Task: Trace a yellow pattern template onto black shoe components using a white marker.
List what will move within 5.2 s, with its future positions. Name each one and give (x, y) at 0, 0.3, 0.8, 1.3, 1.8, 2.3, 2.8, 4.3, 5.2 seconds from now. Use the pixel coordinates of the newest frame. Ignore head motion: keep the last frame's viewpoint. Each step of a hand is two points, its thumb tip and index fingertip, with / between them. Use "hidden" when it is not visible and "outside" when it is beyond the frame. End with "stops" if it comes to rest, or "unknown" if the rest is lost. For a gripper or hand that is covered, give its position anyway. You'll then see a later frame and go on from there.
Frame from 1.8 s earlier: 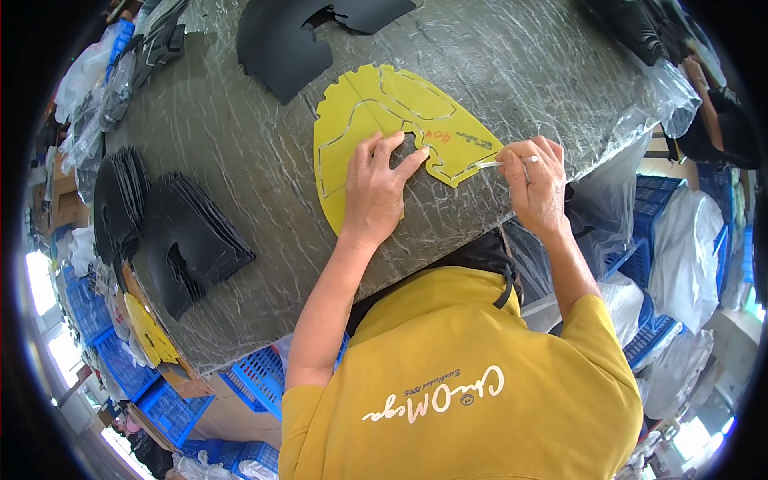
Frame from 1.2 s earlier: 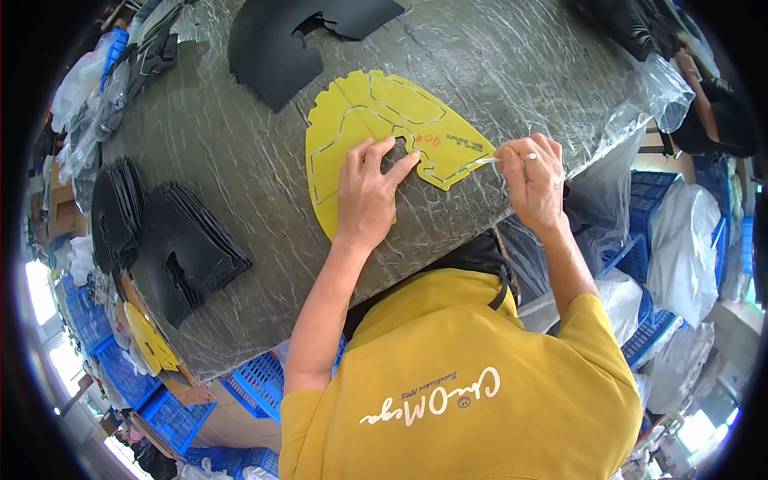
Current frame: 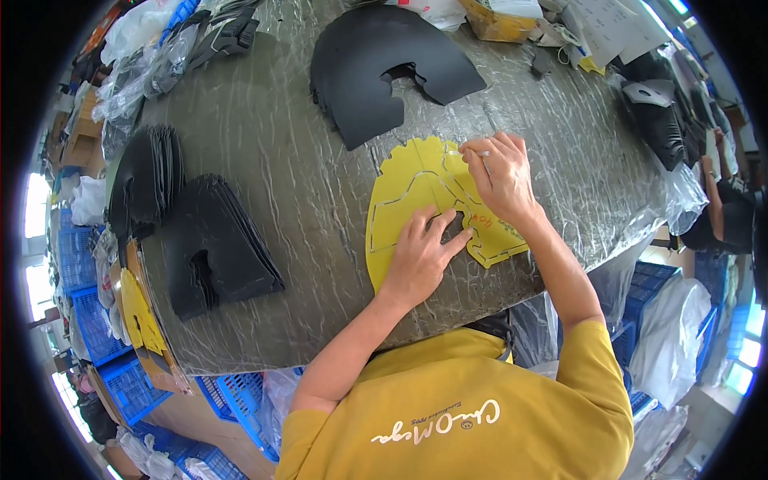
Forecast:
yellow pattern template: (432, 192) (432, 192) (432, 192) (432, 192) (432, 192) (432, 192) (432, 192) (432, 192) (588, 86)
white marker: (470, 154) (469, 165) (485, 182) (506, 202) (522, 203) (526, 188) (493, 159) (480, 169) hidden
left hand: (437, 246)/(468, 231) (438, 247)/(468, 230) (440, 247)/(466, 233) (435, 245)/(466, 230) (432, 246)/(462, 231) (433, 245)/(461, 230) (433, 246)/(463, 231) (436, 245)/(463, 229) (378, 234)/(354, 214)
right hand: (467, 151)/(464, 149) (468, 159)/(464, 160) (484, 180)/(483, 181) (504, 199)/(502, 200) (524, 199)/(519, 200) (526, 183)/(520, 184) (489, 157)/(486, 156) (480, 170)/(482, 163) (584, 121)/(574, 113)

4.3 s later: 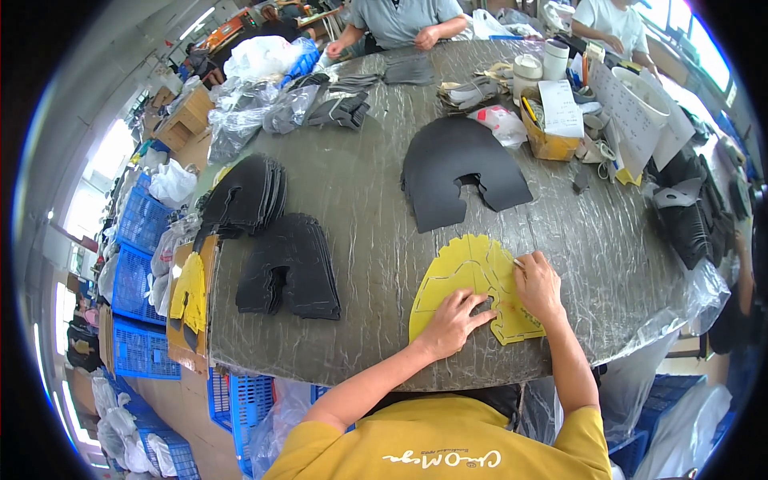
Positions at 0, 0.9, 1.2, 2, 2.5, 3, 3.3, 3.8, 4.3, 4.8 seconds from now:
yellow pattern template: (473, 274) (616, 194) (587, 183) (575, 203) (560, 198) (503, 271) (492, 288) (489, 282) (478, 289) (477, 285)
white marker: (518, 264) hidden hidden (621, 250) hidden hidden hidden (534, 269) hidden hidden
black shoe upper piece: hidden (468, 278) (295, 252) (291, 257) stops
black shoe upper piece: (462, 156) (462, 156) (462, 156) (466, 156) (458, 203) (464, 247) (450, 258) (435, 281) hidden hidden
left hand: (470, 318)/(494, 309) (426, 295)/(412, 275) (238, 275)/(235, 243) (413, 179)/(413, 155) (424, 221)/(410, 188) (449, 313)/(444, 280) (409, 328)/(417, 294) (442, 363)/(459, 328) (431, 367)/(449, 344) (426, 363)/(447, 345)
right hand: (517, 265)/(521, 260) (614, 228)/(606, 221) (611, 229)/(604, 220) (611, 242)/(605, 230) (602, 233)/(594, 223) (557, 256)/(550, 251) (533, 283)/(538, 264) (525, 277)/(528, 257) (499, 304)/(508, 262) (501, 304)/(507, 261)

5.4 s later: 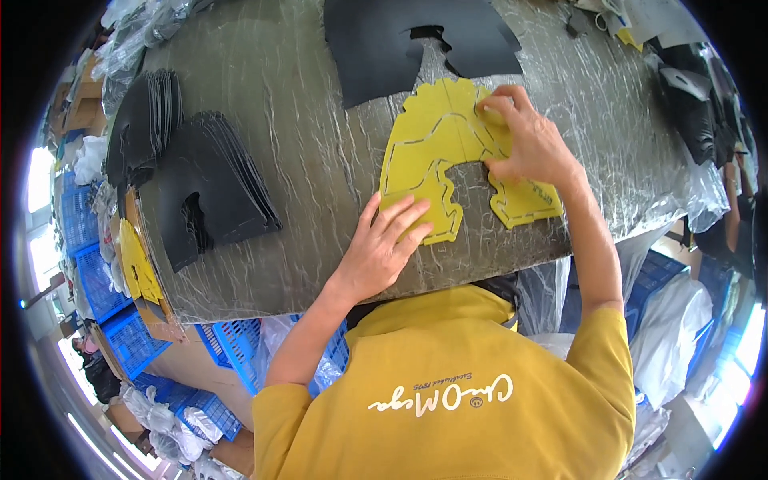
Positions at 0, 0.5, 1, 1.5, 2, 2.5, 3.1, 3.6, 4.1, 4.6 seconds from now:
white marker: hidden hidden (455, 176) (454, 177) (462, 162) (472, 158) (464, 175) (465, 180) (477, 190) (474, 212)
right hand: (493, 159)/(485, 105) (492, 157)/(486, 104) (443, 173)/(445, 175) (448, 170)/(449, 172) (453, 159)/(452, 161) (465, 154)/(469, 156) (453, 170)/(457, 169) (456, 175)/(458, 174) (469, 184)/(471, 186) (464, 208)/(467, 205)

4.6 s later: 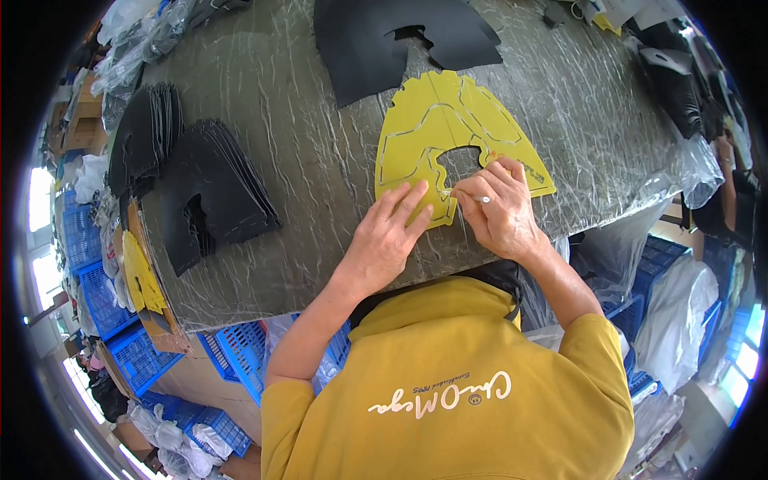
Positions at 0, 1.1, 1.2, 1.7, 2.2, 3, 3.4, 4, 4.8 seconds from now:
white marker: (467, 196) (478, 217) (479, 216) (476, 218) (442, 220) (455, 219) (468, 214) (511, 136) (516, 117)
left hand: (404, 230)/(422, 207) (403, 229)/(422, 207) (403, 228)/(422, 206) (405, 224)/(421, 204) (388, 213)/(421, 198) (385, 213)/(423, 199) unknown
right hand: (457, 193)/(459, 189) (467, 213)/(471, 212) (468, 213)/(472, 212) (470, 215)/(474, 214) (430, 221)/(430, 218) (446, 218)/(449, 216) (463, 211)/(464, 212) (493, 196)/(503, 154) (499, 170)/(504, 131)

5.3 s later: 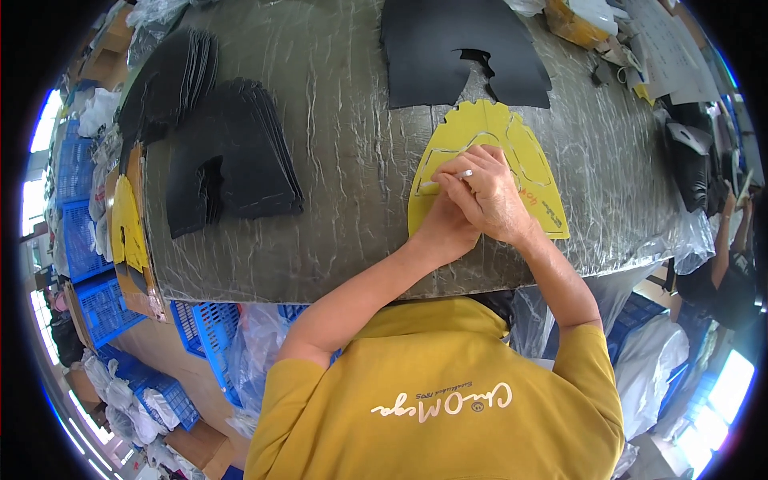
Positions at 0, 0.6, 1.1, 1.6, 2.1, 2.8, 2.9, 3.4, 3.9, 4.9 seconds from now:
white marker: (450, 179) (456, 156) (474, 144) (499, 139) (509, 133) (520, 141) (521, 141) (525, 153) (531, 167) (534, 179)
left hand: (479, 211)/(492, 185) (488, 213)/(506, 199) (485, 217)/(506, 207) (477, 216)/(505, 202) stops
right hand: (442, 179)/(441, 177) (451, 152)/(448, 153) (464, 141)/(464, 142) (490, 135)/(491, 137) (498, 127)/(501, 131) (513, 134)/(517, 137) (512, 136)/(515, 137) (519, 148)/(522, 148) (528, 161)/(528, 163) (532, 171)/(530, 173)

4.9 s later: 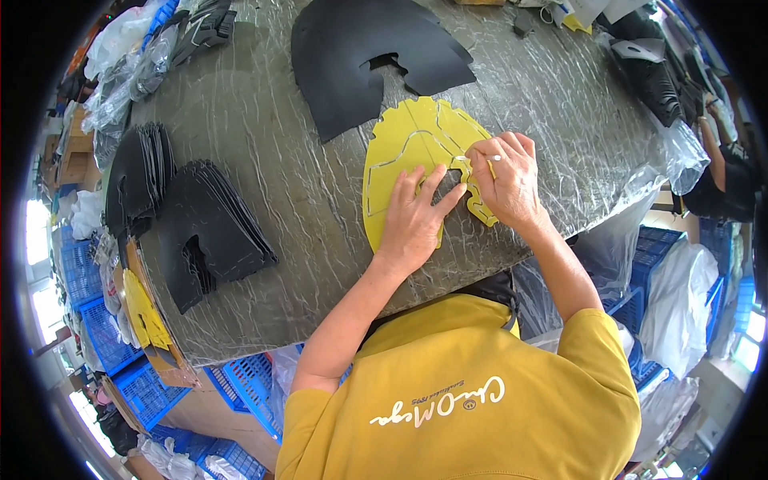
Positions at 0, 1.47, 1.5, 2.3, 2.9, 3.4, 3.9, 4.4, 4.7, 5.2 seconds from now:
white marker: (479, 158) (490, 188) (490, 188) (506, 206) (506, 206) (500, 211) (508, 214) (526, 218) (547, 207) (537, 217)
right hand: (474, 151)/(473, 154) (484, 182)/(485, 182) (483, 183)/(485, 183) (501, 200)/(501, 201) (502, 198)/(503, 201) (494, 206)/(496, 206) (502, 210)/(501, 210) (516, 212)/(517, 214) (544, 198)/(540, 199) (535, 206)/(531, 209)

